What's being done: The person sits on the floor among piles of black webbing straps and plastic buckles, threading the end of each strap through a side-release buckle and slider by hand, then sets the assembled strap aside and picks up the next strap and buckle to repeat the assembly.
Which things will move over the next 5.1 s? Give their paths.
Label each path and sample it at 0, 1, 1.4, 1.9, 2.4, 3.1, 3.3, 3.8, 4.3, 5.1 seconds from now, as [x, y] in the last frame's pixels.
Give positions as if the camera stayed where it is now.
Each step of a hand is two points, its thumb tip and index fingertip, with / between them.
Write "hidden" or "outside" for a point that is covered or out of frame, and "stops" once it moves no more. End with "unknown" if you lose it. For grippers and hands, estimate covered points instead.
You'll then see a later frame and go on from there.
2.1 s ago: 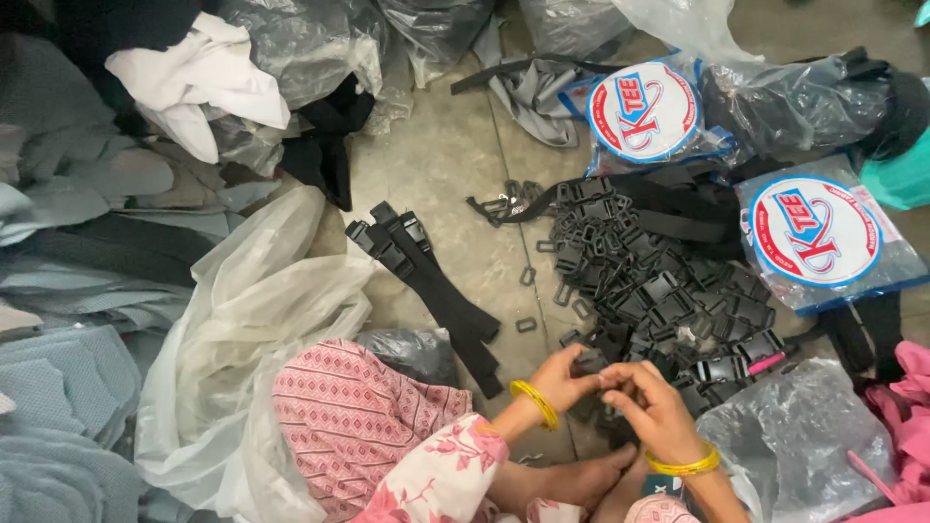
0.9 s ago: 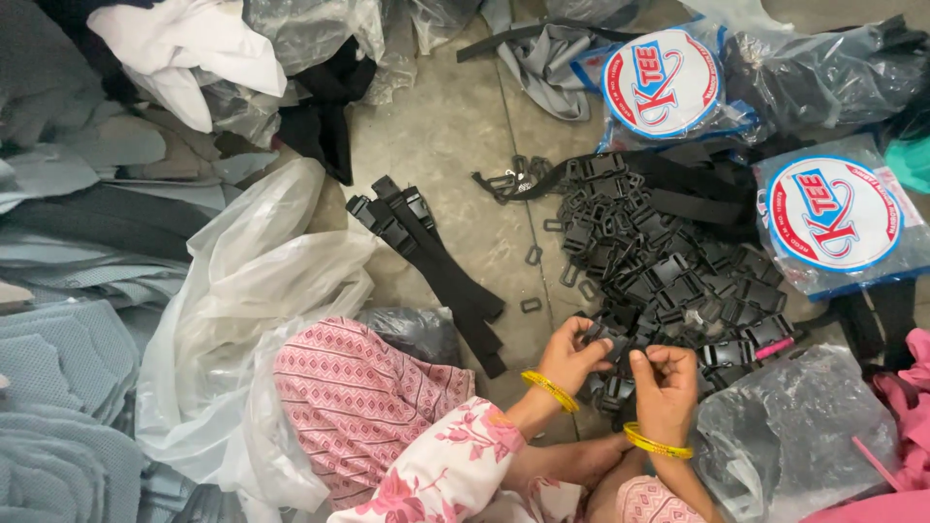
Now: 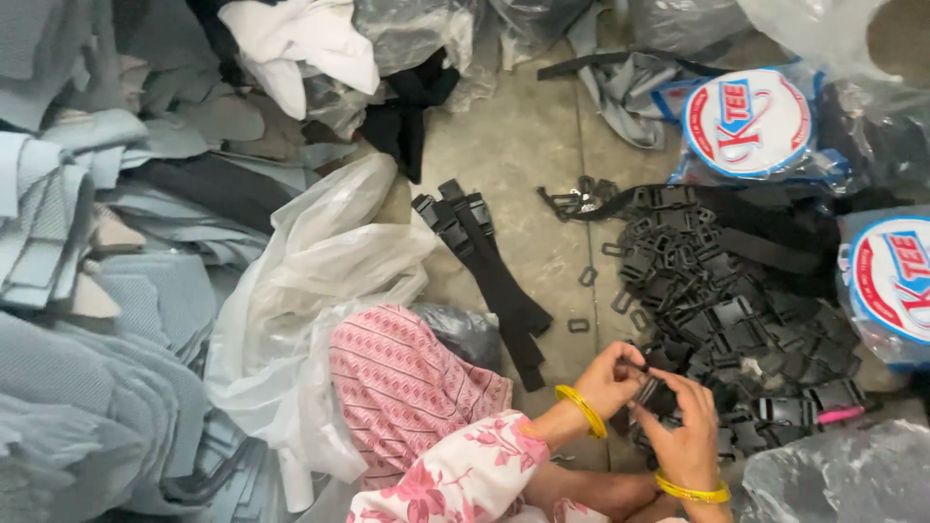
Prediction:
black webbing strap with buckle: [647, 404] [484, 284] [496, 289] stops
black webbing strap: hidden hidden [795, 256] [832, 375] [831, 412] stops
handful of black buckle halves: hidden hidden hidden hidden [604, 347] [584, 359] [584, 361] [576, 391] [589, 393] [584, 400]
left hand: [643, 383]/[639, 363] [442, 218]/[440, 201] [609, 329]/[618, 312] [614, 367]/[637, 349] [605, 348]/[607, 336] [586, 371]/[583, 345] [583, 359]/[584, 345] [568, 369]/[578, 370] [574, 361]/[594, 371] [573, 370]/[599, 383]
right hand: [635, 407]/[659, 374] [626, 348]/[628, 325] [757, 281]/[768, 259] [899, 404]/[906, 411] [916, 427]/[922, 424] [652, 354]/[668, 341] [646, 371]/[654, 364] [680, 345]/[697, 326] [638, 376]/[649, 357] [664, 386]/[675, 364]

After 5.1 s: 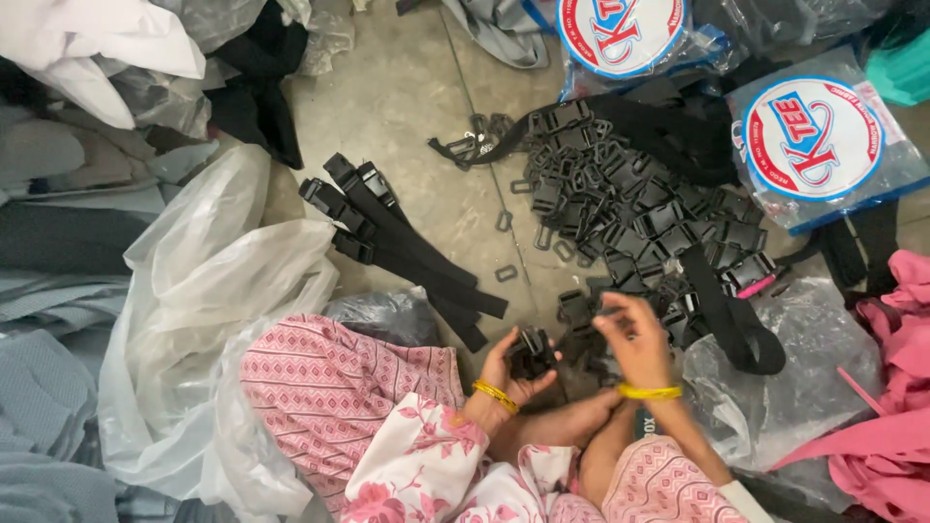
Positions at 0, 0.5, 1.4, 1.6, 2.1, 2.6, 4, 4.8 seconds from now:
handful of black buckle halves: [530, 354] [525, 361] [500, 305] [509, 315] [508, 328] [520, 328] [548, 351] [511, 332]
left hand: [513, 328]/[542, 333] [529, 333]/[536, 338] [510, 309]/[502, 290] [516, 299]/[514, 293] [496, 295]/[520, 297] [508, 302]/[526, 296] [531, 323]/[551, 326] [486, 309]/[519, 293]
right hand: [599, 323]/[606, 298] [654, 292]/[677, 271] [720, 282]/[736, 267] [684, 334]/[693, 336] [670, 343]/[678, 332] [652, 315]/[679, 294] [607, 326]/[603, 299] [620, 342]/[613, 322]

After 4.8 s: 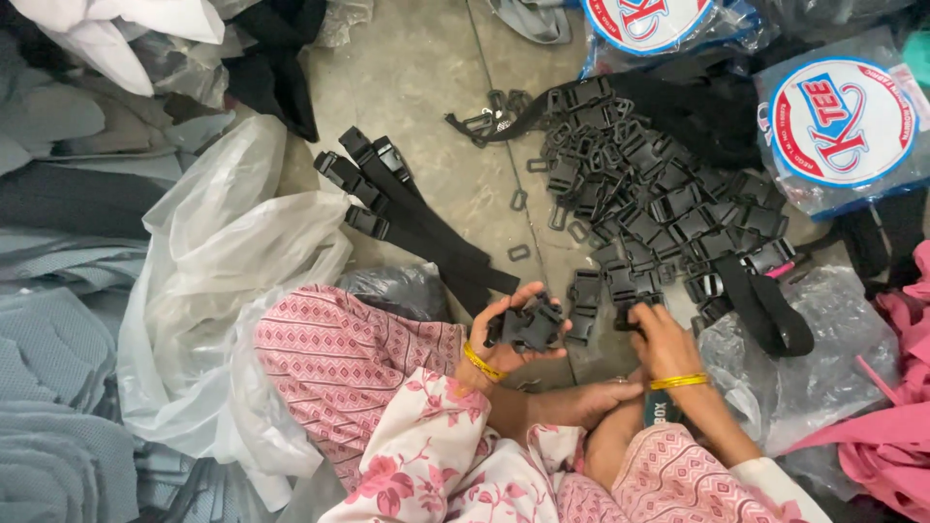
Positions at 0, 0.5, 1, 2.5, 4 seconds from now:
handful of black buckle halves: [529, 324] [539, 328] [535, 326] [544, 323] [554, 278]
left hand: [504, 299]/[538, 285] [517, 299]/[543, 300] [512, 299]/[536, 296] [514, 294]/[545, 280] [532, 254]/[551, 241]
right hand: [638, 337]/[632, 317] [699, 329]/[703, 310] [649, 343]/[662, 324] [623, 286]/[630, 272] [563, 303]/[597, 242]

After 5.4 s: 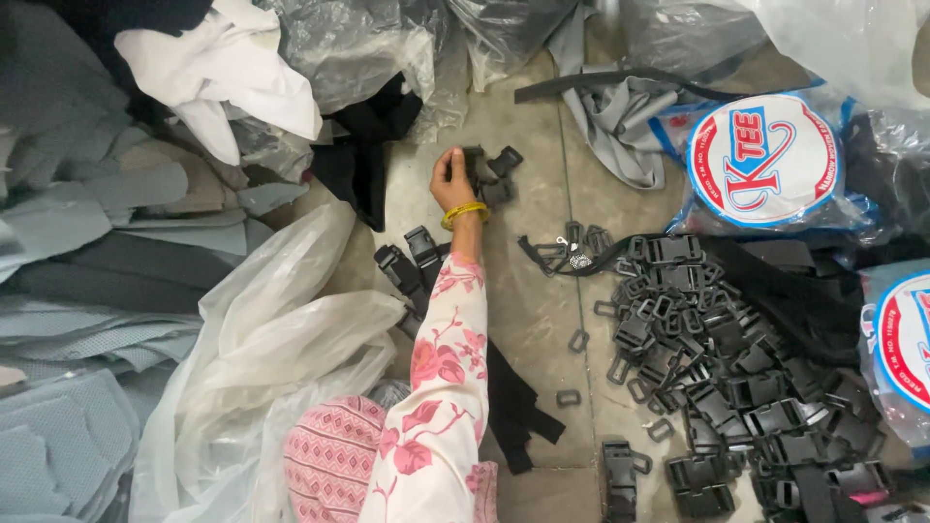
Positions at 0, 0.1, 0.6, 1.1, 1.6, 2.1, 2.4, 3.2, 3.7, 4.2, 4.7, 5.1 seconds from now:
black webbing strap: [825, 497] [825, 497] [825, 497] [826, 519] outside outside outside outside outside outside outside outside
black side-release buckle: hidden hidden outside outside outside outside [654, 515] outside outside outside outside outside
left hand: [454, 150]/[455, 148] [452, 150]/[456, 145] [474, 221]/[476, 207] [613, 446]/[617, 420] [603, 452]/[611, 434] outside/[644, 518] [635, 503]/[646, 493] outside [667, 511]/[665, 493] [657, 504]/[653, 490] [693, 505]/[680, 480] [710, 488]/[706, 466]

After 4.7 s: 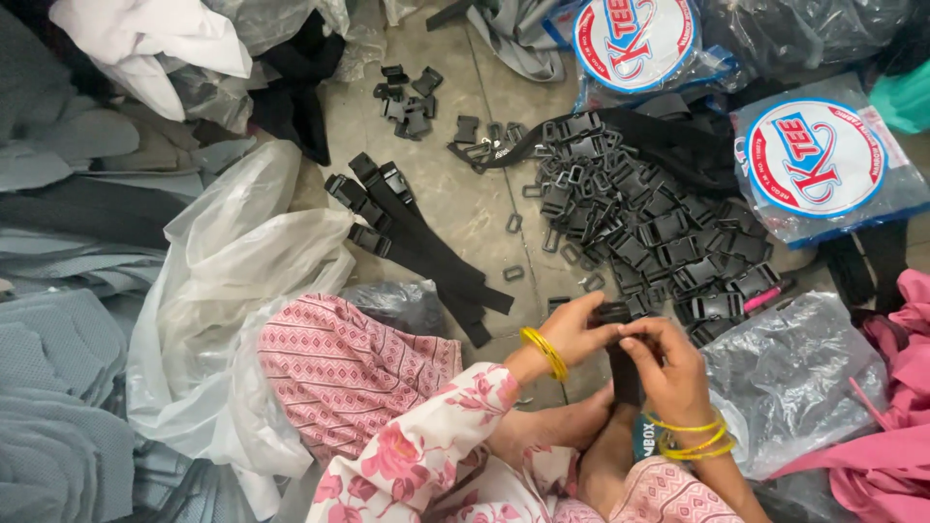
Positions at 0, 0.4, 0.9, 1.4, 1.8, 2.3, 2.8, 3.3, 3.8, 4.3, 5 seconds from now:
black webbing strap: [625, 378] [644, 344] [617, 351] [592, 331] [518, 278] [437, 255] stops
black side-release buckle: [610, 314] [618, 294] [601, 312] [578, 308] [466, 219] [367, 194] [370, 207] stops
black webbing strap: hidden hidden hidden hidden hidden hidden [712, 187] [759, 212] [688, 249] [640, 345] [625, 370]
black side-release buckle: [578, 310] [578, 310] [578, 310] [578, 310] [578, 310] [578, 310] [576, 328] [611, 334] [598, 311] [600, 297] [631, 296]
left hand: [619, 331]/[609, 318] [624, 306]/[622, 293] [600, 318]/[602, 297] [563, 296]/[550, 286] [447, 220]/[443, 218] [367, 201]/[362, 178] [560, 329]/[569, 310] [598, 364]/[589, 316] [584, 317]/[585, 297] [594, 296]/[593, 285] [611, 287]/[612, 285]
right hand: [631, 338]/[638, 330] [653, 312]/[674, 311] [620, 322]/[638, 316] [564, 317]/[601, 293] [539, 326]/[557, 274] [616, 302]/[615, 287] [690, 211]/[701, 196] [754, 237]/[752, 226] [691, 262]/[695, 247] [645, 287]/[643, 276] [642, 302]/[640, 301]

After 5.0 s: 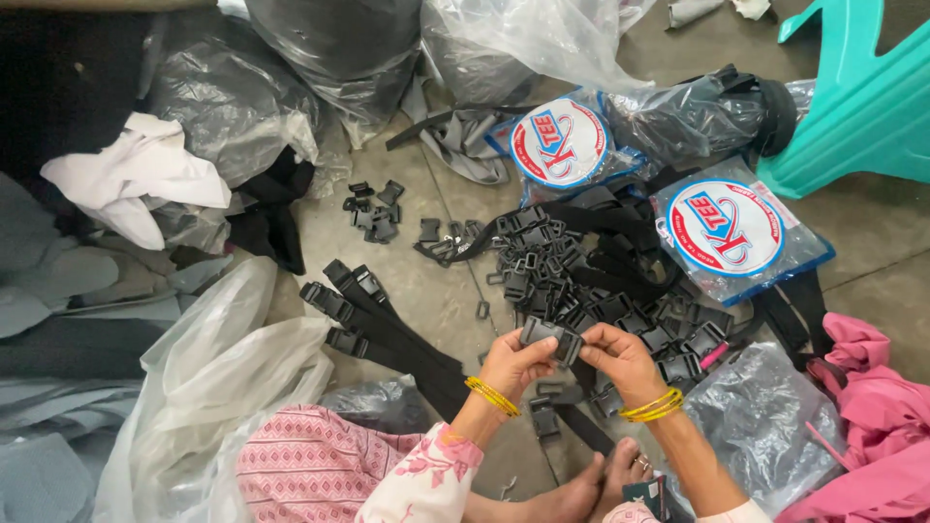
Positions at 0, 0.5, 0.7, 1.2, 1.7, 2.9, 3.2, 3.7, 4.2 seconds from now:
black webbing strap: [581, 418] [568, 409] [565, 412] [563, 415] [568, 415] [560, 417] [563, 422] [569, 405] [583, 404]
black side-release buckle: [551, 340] [538, 345] [533, 343] [529, 344] [538, 341] [523, 352] [533, 363] [530, 353] [551, 367]
left hand: [549, 340]/[551, 338] [541, 343]/[539, 341] [542, 348]/[539, 342] [538, 351]/[531, 346] [529, 339]/[531, 331] [536, 359]/[529, 352] [544, 380]/[535, 361] [537, 359]/[531, 345] [548, 378]/[541, 353]
right hand: [582, 351]/[580, 349] [576, 349]/[572, 334] [557, 361]/[553, 346] [552, 371]/[551, 358] [567, 359]/[563, 337] [550, 383]/[544, 367] [542, 395]/[537, 382] [563, 364]/[574, 348] [573, 371]/[584, 360]

